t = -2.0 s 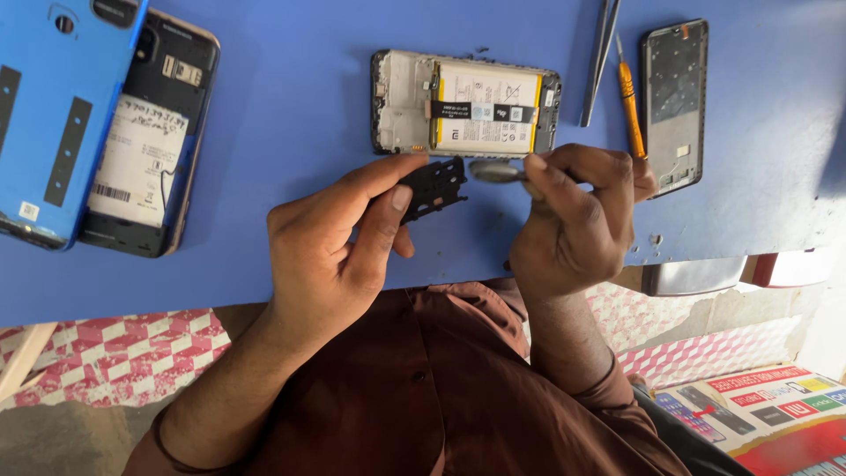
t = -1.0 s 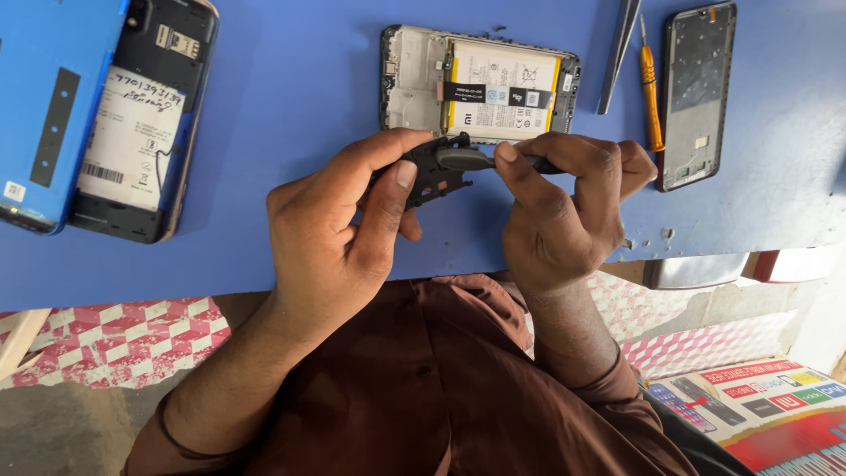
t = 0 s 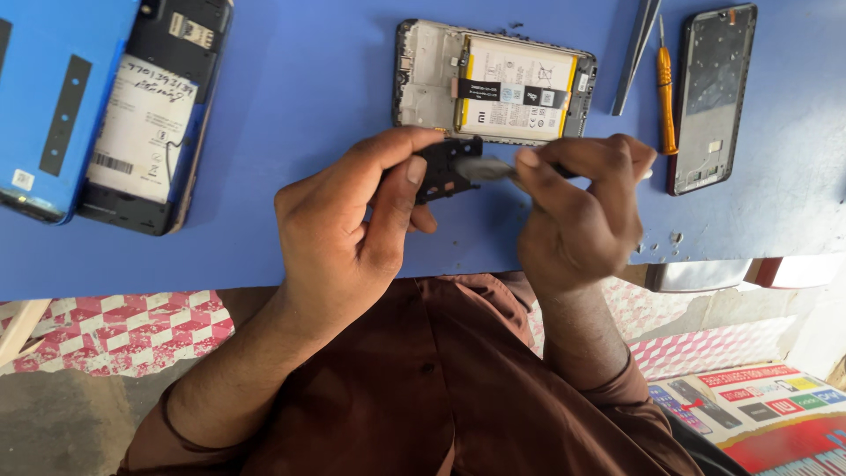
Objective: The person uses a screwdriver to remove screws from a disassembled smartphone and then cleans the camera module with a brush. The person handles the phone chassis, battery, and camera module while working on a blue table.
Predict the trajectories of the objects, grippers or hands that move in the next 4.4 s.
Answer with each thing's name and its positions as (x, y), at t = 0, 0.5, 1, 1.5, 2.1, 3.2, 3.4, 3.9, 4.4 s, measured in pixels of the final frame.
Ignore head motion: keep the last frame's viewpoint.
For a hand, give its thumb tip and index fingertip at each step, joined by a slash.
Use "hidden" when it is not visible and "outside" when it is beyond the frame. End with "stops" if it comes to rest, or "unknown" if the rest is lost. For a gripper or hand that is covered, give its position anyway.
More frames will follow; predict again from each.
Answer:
black plastic camera module cover: (434, 171) (433, 184) (435, 184) (431, 169) (432, 188) (426, 172) (438, 192) stops
grey and black toothbrush: (555, 171) (552, 174) (544, 177) (529, 185) (543, 179) (539, 183) (552, 175) (552, 180) (551, 166)
left hand: (423, 162)/(431, 134) (423, 168)/(431, 144) (425, 168)/(433, 145) (417, 159)/(429, 137) (422, 171)/(430, 148) (414, 162)/(424, 140) (431, 175)/(443, 154) (424, 166)/(435, 144) (430, 167)/(444, 147)
right hand: (517, 159)/(520, 157) (514, 167)/(509, 164) (509, 175)/(501, 168) (498, 188)/(487, 179) (506, 175)/(497, 171) (502, 186)/(489, 173) (524, 169)/(508, 158) (510, 181)/(500, 165) (503, 174)/(500, 158)

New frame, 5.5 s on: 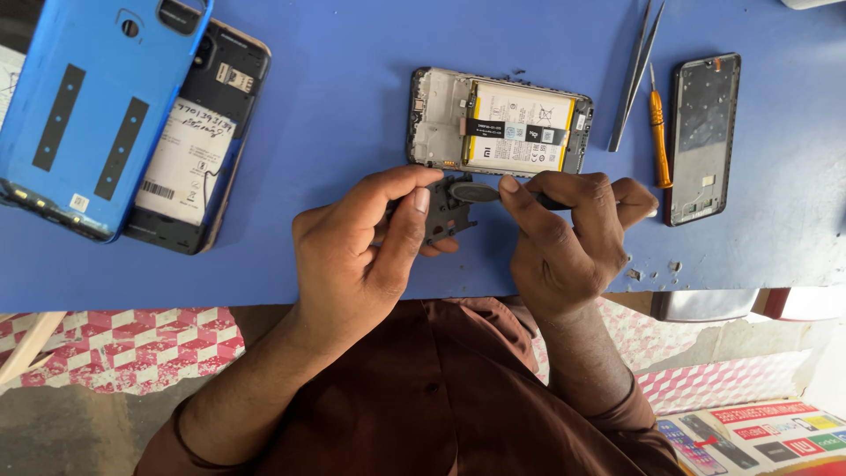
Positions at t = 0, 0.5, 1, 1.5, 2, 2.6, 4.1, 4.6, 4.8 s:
black plastic camera module cover: (434, 212) (433, 214) (440, 194) (444, 218) (430, 220) (435, 213) (433, 226) stops
grey and black toothbrush: (550, 200) (548, 207) (588, 229) (579, 243) (569, 227) (562, 233) (573, 229) (567, 238) (611, 217)
left hand: (425, 195)/(435, 176) (423, 195)/(436, 176) (436, 194)/(427, 171) (429, 221)/(434, 235) (423, 220)/(400, 248) (424, 214)/(409, 238) (427, 225)/(396, 255) (428, 229)/(401, 259) (415, 225)/(398, 257)
right hand: (515, 189)/(506, 183) (510, 203)/(502, 199) (568, 211)/(568, 215) (533, 229)/(552, 220) (517, 213)/(528, 209) (527, 210)/(536, 209) (528, 212)/(538, 203) (521, 228)/(529, 218) (567, 198)/(576, 199)

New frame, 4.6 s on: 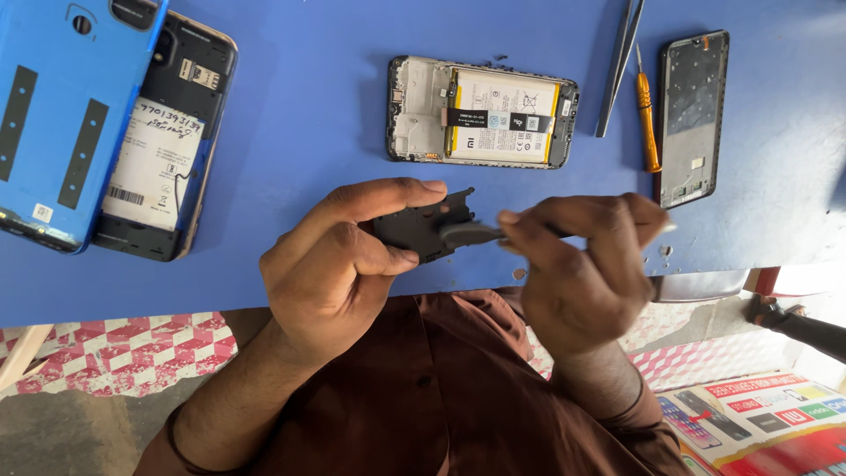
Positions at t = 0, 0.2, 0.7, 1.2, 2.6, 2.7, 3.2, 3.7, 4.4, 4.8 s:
black plastic camera module cover: (418, 227) (418, 228) (447, 230) (460, 210) (426, 190) (430, 192) (432, 196) (430, 190) (431, 196) (424, 192)
grey and black toothbrush: (553, 230) (596, 208) (553, 282) (587, 207) (539, 199) (558, 195) (550, 185) (545, 187) (544, 191) (542, 199)
left hand: (411, 226)/(383, 259) (398, 223)/(381, 257) (439, 231)/(433, 245) (451, 226)/(447, 176) (420, 190)/(426, 166) (413, 191)/(423, 165) (419, 196)/(429, 171) (424, 196)/(432, 167) (428, 197)/(437, 148) (423, 195)/(430, 145)
right hand: (506, 222)/(513, 211) (552, 189)/(561, 190) (474, 248)/(508, 191) (521, 220)/(548, 170) (500, 197)/(493, 193) (522, 186)/(515, 184) (502, 178)/(496, 171) (503, 188)/(493, 171) (510, 186)/(500, 169) (504, 200)/(496, 182)

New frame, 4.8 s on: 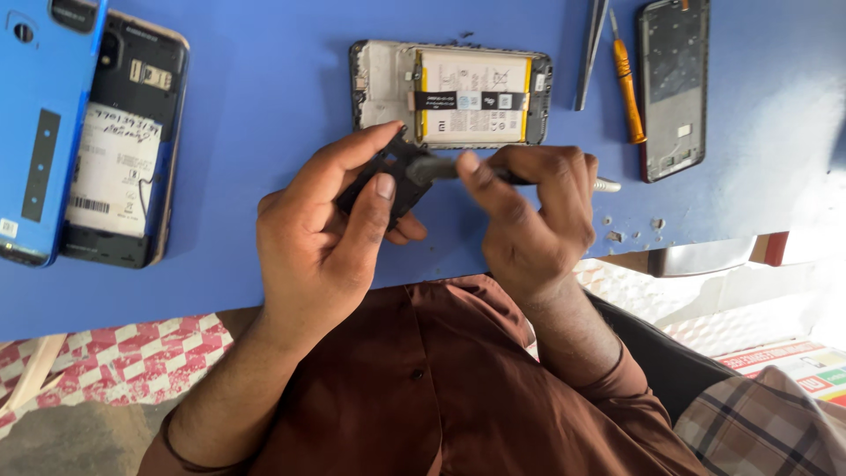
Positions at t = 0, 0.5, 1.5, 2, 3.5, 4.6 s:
black plastic camera module cover: (390, 175) (389, 178) (401, 180) (402, 174) (407, 183) (415, 192)
grey and black toothbrush: (513, 175) (529, 168) (545, 149) (519, 157) (499, 213) (510, 189)
left hand: (388, 179)/(392, 126) (385, 178)/(383, 130) (392, 183)/(405, 136) (383, 189)/(392, 119) (383, 179)/(383, 162) (395, 196)/(420, 157)
right hand: (476, 178)/(463, 160) (493, 170)/(477, 152) (512, 150)/(492, 133) (471, 156)/(446, 138) (467, 223)/(463, 213) (462, 186)/(454, 178)

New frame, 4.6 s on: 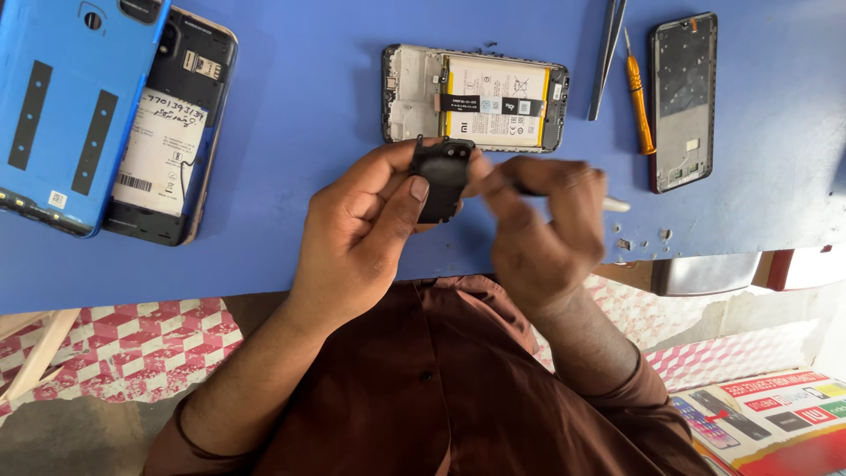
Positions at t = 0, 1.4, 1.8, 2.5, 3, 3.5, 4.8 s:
black plastic camera module cover: (439, 181) (425, 196) (435, 179) (444, 181) (450, 191) (428, 219) (397, 171)
grey and black toothbrush: (526, 186) (692, 96) (692, 81) stops
orange screwdriver: (637, 97) (637, 97) (637, 97) (637, 97) (637, 97) (648, 126) (744, 153)
left hand: (420, 182)/(444, 149) (453, 223)/(440, 148) (464, 210)/(452, 128) (473, 204)/(454, 127) (477, 211)/(469, 146) (445, 231)/(445, 193) (389, 163)/(364, 150)
right hand: (482, 179)/(477, 168) (702, 105)/(727, 73) (710, 110)/(727, 77) (630, 146)/(645, 126) (637, 150)/(647, 134) (642, 150)/(680, 126) (734, 190)/(737, 179)

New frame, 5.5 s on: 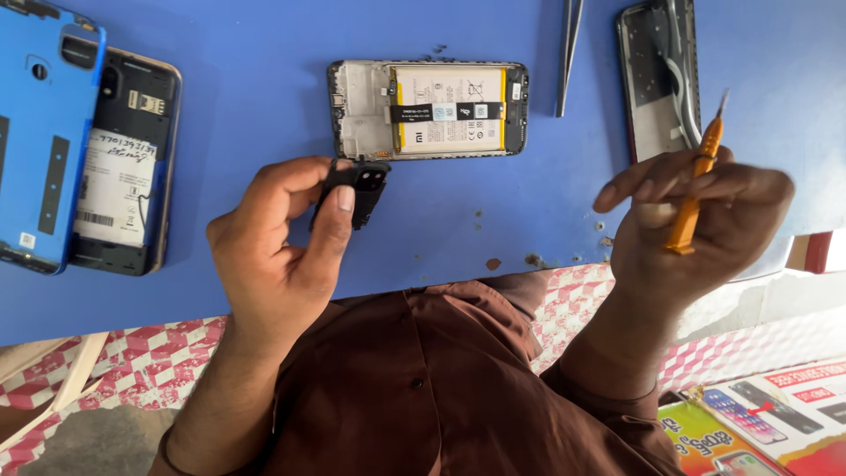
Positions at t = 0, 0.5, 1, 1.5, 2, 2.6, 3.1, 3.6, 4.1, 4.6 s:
black plastic camera module cover: (354, 193) (368, 155) (334, 152) (332, 165) (335, 163) (324, 163) (325, 161) (334, 166) (354, 181) (347, 175)
grey and black toothbrush: (674, 69) (674, 69) (674, 69) (674, 69) (674, 69) (674, 69) (700, 56) (634, 110) (488, 159) (482, 166)
orange screwdriver: (701, 175) (508, 104) (574, 112) (630, 57) (598, 67) stops
open phone chassis with battery: (428, 108) (427, 90) (432, 114) stops
left hand: (347, 184)/(332, 167) (367, 154)/(356, 135) (335, 147)/(324, 133) (318, 160)/(300, 154) (332, 160)/(315, 144) (312, 153)/(290, 117) (305, 157)/(292, 123) (315, 158)/(303, 136) (338, 166)/(337, 129) (328, 165)/(328, 124)
right hand: (666, 226)/(711, 180) (479, 140)/(475, 100) (543, 145)/(552, 99) (611, 93)/(612, 54) (609, 103)/(612, 68) (624, 92)/(643, 58) (697, 86)/(702, 59) (628, 104)/(628, 106) (444, 162)/(442, 157) (440, 167)/(438, 166)

